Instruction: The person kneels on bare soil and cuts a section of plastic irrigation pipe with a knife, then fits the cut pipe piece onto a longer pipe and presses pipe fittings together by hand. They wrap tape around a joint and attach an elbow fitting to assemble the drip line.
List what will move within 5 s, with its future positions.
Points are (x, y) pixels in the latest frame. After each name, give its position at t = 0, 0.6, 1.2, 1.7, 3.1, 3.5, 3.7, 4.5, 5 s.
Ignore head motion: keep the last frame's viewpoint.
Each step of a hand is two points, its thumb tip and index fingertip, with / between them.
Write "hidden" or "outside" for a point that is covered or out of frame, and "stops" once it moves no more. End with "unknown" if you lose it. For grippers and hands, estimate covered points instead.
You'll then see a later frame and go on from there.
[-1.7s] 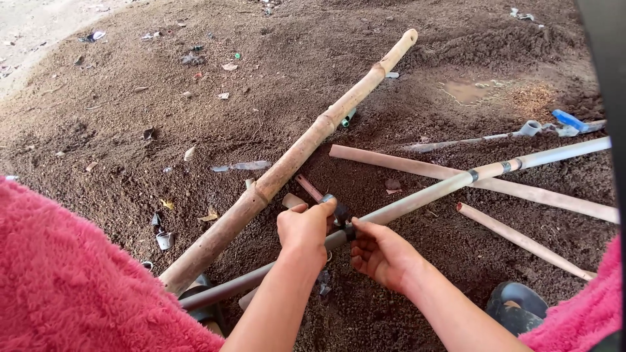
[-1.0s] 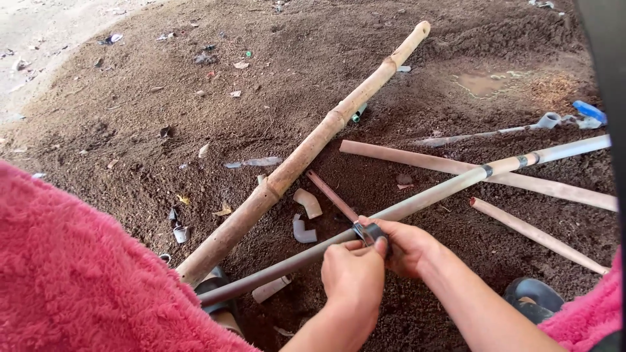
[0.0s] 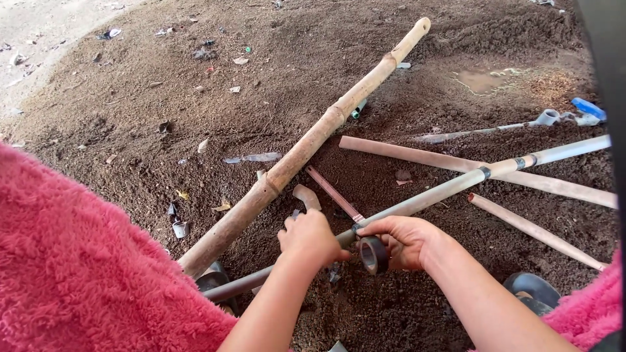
long grey plastic pipe with taped joints: (411, 206) (409, 201) (410, 190) (410, 192) (411, 202) (413, 198) (411, 195) (420, 191) (425, 198)
roll of black tape: (373, 254) (375, 252) (363, 236) (364, 245) (355, 253) (352, 247) (352, 237) (356, 205) (364, 213)
left hand: (348, 259)/(314, 225) (339, 247)/(334, 236) (344, 230)/(335, 220) (338, 233)/(333, 232) (346, 229)/(338, 240) (349, 220)/(342, 231) (343, 215)/(322, 224) (356, 189)/(324, 193) (358, 185)/(343, 202)
right hand: (365, 237)/(369, 234) (360, 235)/(370, 233) (365, 226)/(364, 238) (365, 233)/(364, 244) (356, 248)/(353, 244) (356, 237)/(352, 237) (357, 217)/(359, 232) (366, 205)/(363, 219) (366, 209)/(369, 229)

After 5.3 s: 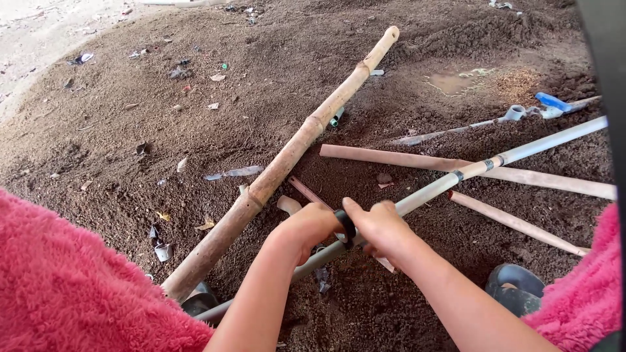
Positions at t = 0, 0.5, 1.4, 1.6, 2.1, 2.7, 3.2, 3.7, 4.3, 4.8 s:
long grey plastic pipe with taped joints: (403, 207) (404, 216) (409, 222) (406, 223) (405, 224) (401, 215) (402, 215) (398, 216) (402, 213) (402, 211)
roll of black tape: (345, 227) (341, 252) (350, 254) (348, 253) (346, 254) (340, 253) (350, 255) hidden hidden hidden
left hand: (348, 231)/(334, 226) (348, 268)/(335, 254) (345, 269)/(348, 273) (347, 264)/(340, 277) (346, 272)/(342, 280) (338, 260)/(338, 262) (342, 256)/(342, 260) (342, 256)/(342, 254) (340, 256)/(348, 254) (340, 254)/(348, 254)
right hand: (344, 202)/(363, 228) (326, 224)/(341, 244) (336, 229)/(339, 246) (336, 230)/(338, 248) (337, 234)/(336, 250) (340, 236)/(339, 259) (352, 242)/(348, 258) (345, 242)/(352, 264) (341, 244)/(356, 246) (345, 245)/(358, 246)

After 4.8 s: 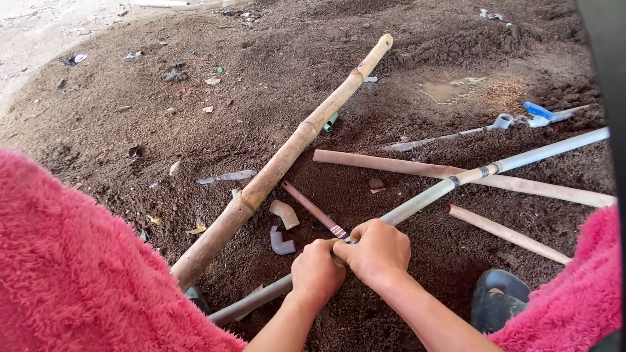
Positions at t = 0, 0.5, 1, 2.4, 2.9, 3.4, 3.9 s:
long grey plastic pipe with taped joints: (398, 215) (396, 215) (353, 236) (392, 214) (393, 214) (394, 215) (401, 219)
left hand: (336, 258)/(344, 257) (331, 264)/(342, 255) (328, 256)/(328, 251) (341, 243)/(337, 255) (345, 251)/(331, 252) (337, 252)/(331, 253) (334, 250)/(335, 256)
right hand: (341, 248)/(354, 250) (344, 251)/(356, 254) (351, 190)/(374, 217) (357, 255)/(361, 273) (357, 244)/(359, 262) (362, 249)/(371, 268) (358, 248)/(362, 265)

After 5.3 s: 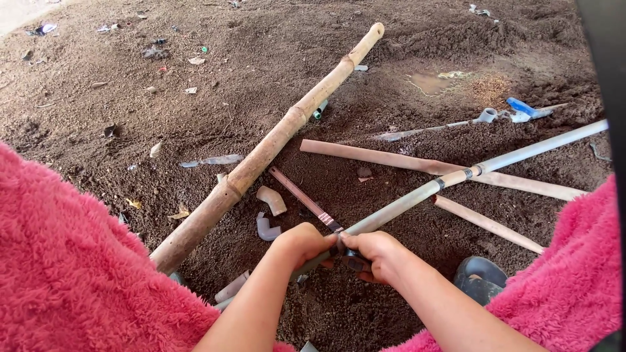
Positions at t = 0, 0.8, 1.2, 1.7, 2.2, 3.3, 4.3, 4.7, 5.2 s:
left hand: (336, 241)/(321, 256) (348, 235)/(328, 244) (342, 233)/(330, 247) (326, 273)/(320, 258) (324, 257)/(317, 254) (320, 252)/(316, 251) (332, 230)/(321, 250) (332, 228)/(320, 248) (325, 228)/(320, 243)
right hand: (341, 237)/(354, 245) (350, 231)/(350, 239) (349, 223)/(353, 237) (339, 231)/(353, 242) (335, 237)/(351, 245) (335, 239)/(348, 250) (342, 227)/(353, 237) stops

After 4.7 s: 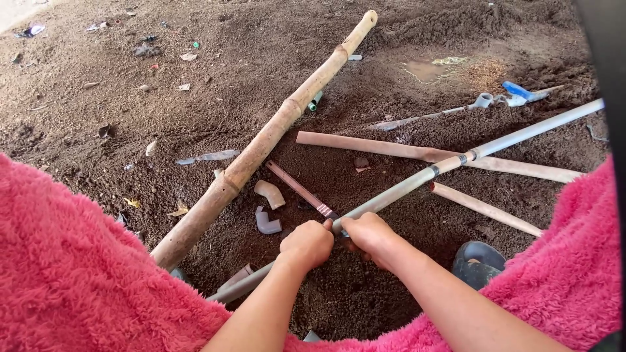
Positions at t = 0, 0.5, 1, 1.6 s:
roll of black tape: hidden hidden (346, 245) (348, 224)
left hand: (331, 221)/(320, 241) (324, 221)/(320, 236) (228, 236)/(212, 244) (179, 295)/(172, 303)
right hand: (340, 221)/(352, 230) (339, 223)/(352, 233) (340, 224)/(349, 235) (359, 209)/(351, 220)

